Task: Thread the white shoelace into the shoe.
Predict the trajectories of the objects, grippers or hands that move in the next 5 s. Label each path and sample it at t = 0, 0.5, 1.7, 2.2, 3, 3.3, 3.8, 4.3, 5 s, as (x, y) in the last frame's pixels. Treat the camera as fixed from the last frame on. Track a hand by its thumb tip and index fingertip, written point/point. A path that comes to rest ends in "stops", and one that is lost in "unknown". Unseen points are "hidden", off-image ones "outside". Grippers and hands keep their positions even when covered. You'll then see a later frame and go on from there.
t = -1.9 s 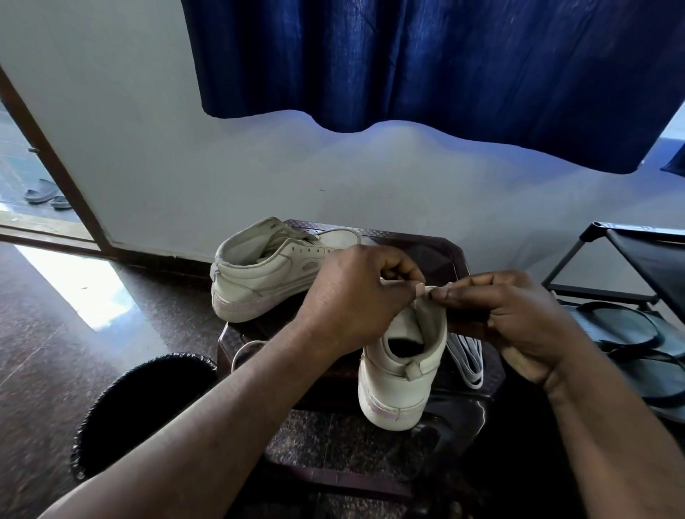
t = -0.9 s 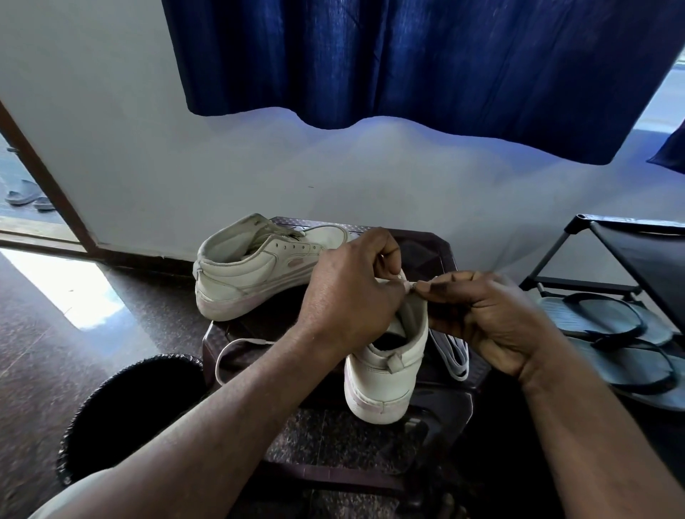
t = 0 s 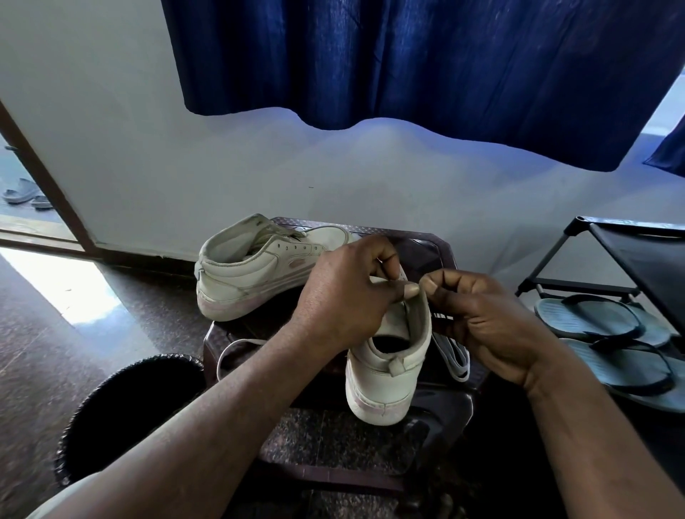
white shoelace: (412, 286) (419, 287) (394, 285) (392, 283) (395, 284) (394, 284) (393, 287) (389, 285) (404, 287)
left hand: (417, 286)/(391, 281) (405, 282)/(399, 279) (380, 265)/(375, 255) (377, 262)/(374, 244) (383, 279)/(383, 267) (382, 282)/(381, 279) (403, 302)/(374, 289) (375, 295)/(378, 277) (404, 316)/(395, 300)
right hand: (421, 284)/(413, 295) (477, 261)/(476, 271) (457, 287)/(461, 298) (505, 258)/(510, 274) (421, 292)/(418, 295) (431, 303)/(436, 307) (406, 295)/(421, 279) (418, 305)/(407, 282) (412, 293)/(408, 281)

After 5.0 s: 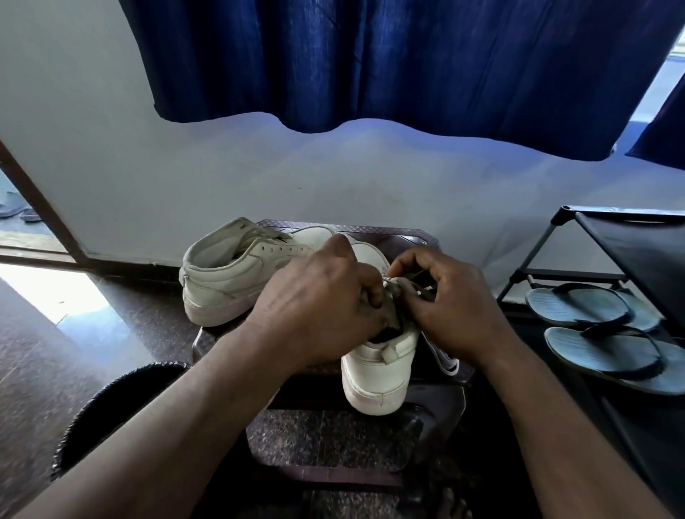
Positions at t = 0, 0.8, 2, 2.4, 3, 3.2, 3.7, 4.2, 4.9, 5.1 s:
white high-top sneaker: (380, 342) (376, 340) (373, 329) (371, 327) (371, 323) stops
white shoelace: (389, 284) (354, 285) (337, 279) (352, 276) (351, 274) (355, 273) (358, 276) (364, 275) stops
left hand: (388, 312)/(380, 298) (381, 296)/(381, 289) (373, 270)/(360, 277) (353, 261)/(346, 293) (345, 266)/(345, 296) (349, 277)/(346, 292) (340, 289)/(336, 296) (350, 286)/(347, 294) (346, 287)/(348, 289) (350, 283)/(349, 288)
right hand: (397, 289)/(392, 278) (388, 306)/(383, 283) (388, 277)/(391, 276) (382, 275)/(394, 280) (385, 274)/(406, 278) (385, 274)/(415, 285) (376, 281)/(418, 289) (408, 251)/(407, 299) (410, 276)/(413, 282) (408, 273)/(418, 280)

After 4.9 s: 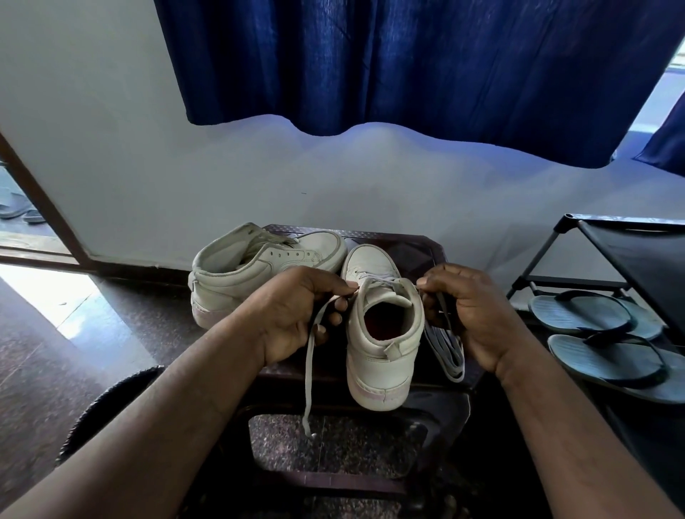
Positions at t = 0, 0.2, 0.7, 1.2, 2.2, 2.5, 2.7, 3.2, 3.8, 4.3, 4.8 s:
white shoelace: (371, 281) (372, 281) (378, 273) (399, 159) outside outside outside outside outside outside outside
left hand: (354, 293)/(357, 295) (358, 289)/(357, 294) (351, 245)/(363, 240) (389, 68)/(448, 40) unknown
right hand: (417, 282)/(420, 289) (415, 280)/(426, 287) (439, 251)/(437, 247) (557, 55)/(531, 47) unknown

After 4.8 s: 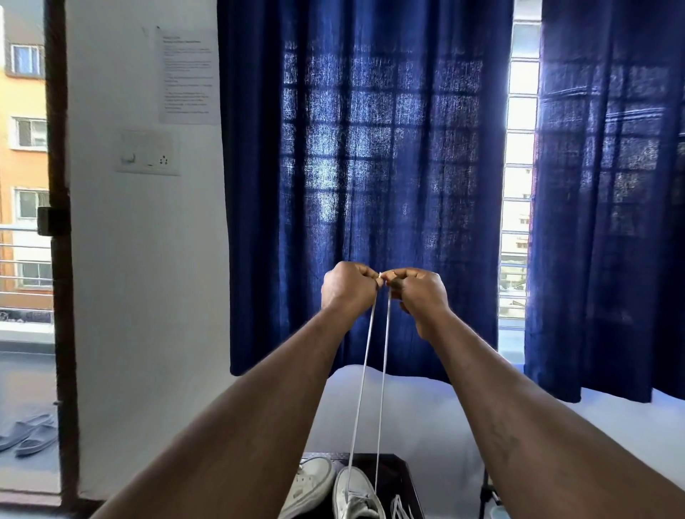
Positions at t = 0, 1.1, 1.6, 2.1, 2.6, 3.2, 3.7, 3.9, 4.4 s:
white high-top sneaker: (358, 500) (358, 500) (358, 500) (358, 500) (358, 500) (344, 518) outside stops
white shoelace: (364, 375) (378, 384) (366, 371) (373, 413) (379, 448) (365, 477) (367, 502) (371, 503) (361, 514)
left hand: (378, 281)/(380, 283) (374, 295)/(382, 300) (363, 290)/(372, 296) (341, 436)/(348, 436) (363, 439)/(372, 440) (349, 453)/(357, 456) (348, 504)/(358, 500) (357, 504)/(361, 504) outside
right hand: (391, 280)/(382, 279) (386, 288)/(384, 285) (360, 346)/(364, 361) (384, 406)/(380, 404) (402, 450)/(394, 442) (367, 483)/(372, 478) outside outside outside/(381, 494)

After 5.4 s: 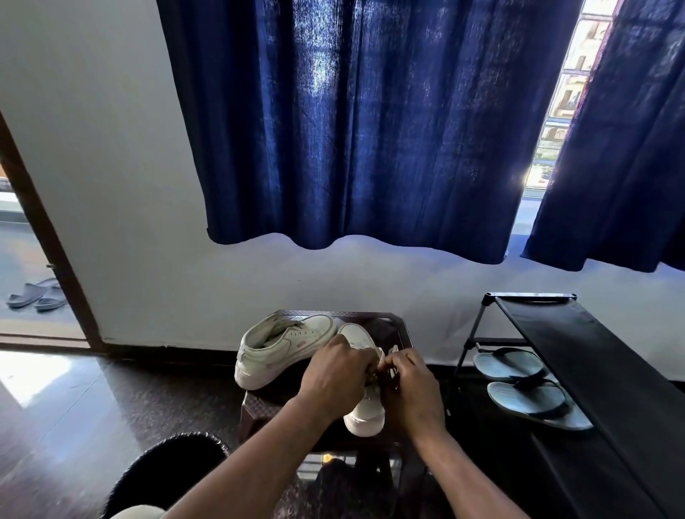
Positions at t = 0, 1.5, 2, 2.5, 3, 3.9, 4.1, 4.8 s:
white high-top sneaker: (366, 390) (363, 390) (363, 386) (366, 385) (366, 385) (368, 378) (369, 376) (410, 363)
white shoelace: (377, 362) (356, 351) (361, 352) (358, 348) (361, 345) (374, 359) (374, 357) (413, 346)
bundled white shoelace: hidden hidden hidden hidden hidden (396, 358) (399, 357) (430, 323)
left hand: (358, 368)/(370, 364) (356, 375)/(357, 371) (355, 375)/(356, 371) (360, 371)/(355, 369) (362, 370)/(366, 356) (354, 367)/(366, 354) (357, 363)/(366, 353) (404, 354)/(405, 349)
right hand: (385, 385)/(379, 371) (373, 354)/(367, 349) (374, 352)/(370, 350) (372, 340)/(374, 336) (372, 338)/(377, 336) (395, 376)/(410, 371) (417, 382)/(418, 379) (438, 349)/(437, 353)

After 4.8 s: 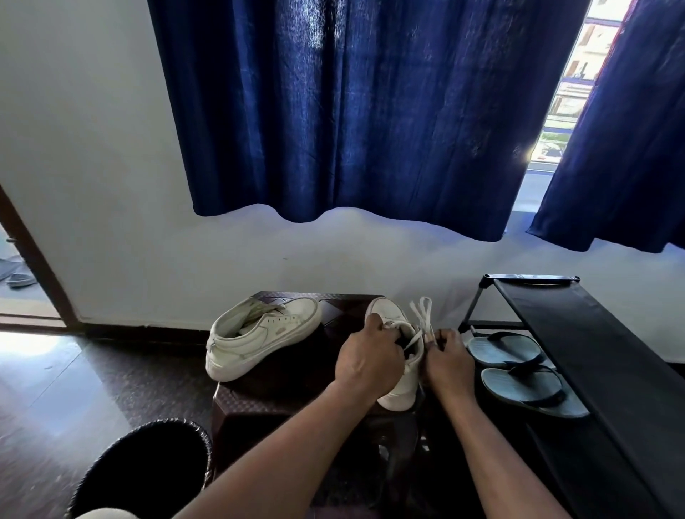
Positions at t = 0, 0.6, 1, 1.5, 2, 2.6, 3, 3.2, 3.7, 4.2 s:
white high-top sneaker: (258, 336) (258, 336) (258, 336) (258, 336) (275, 323) (287, 364) (286, 364) (286, 364) (284, 372) (284, 374)
bundled white shoelace: (426, 325) (326, 311) (308, 333) (320, 355) (308, 357) (329, 385) (328, 388) (327, 389) (330, 400) (330, 399)
left hand: (393, 344)/(395, 338) (335, 309)/(338, 316) (317, 333)/(323, 341) (320, 340)/(322, 345) (278, 322)/(271, 310) (277, 342)/(296, 330) (284, 358)/(301, 346) (282, 343)/(292, 341) (296, 318)/(297, 319) (273, 342)/(301, 337)
right hand: (431, 338)/(431, 342) (346, 340)/(347, 326) (323, 349)/(322, 346) (327, 336)/(326, 335) (314, 331)/(314, 334) (321, 332)/(327, 330) (324, 335)/(327, 337) (326, 337)/(324, 336) (322, 342)/(319, 342) (324, 341)/(316, 336)

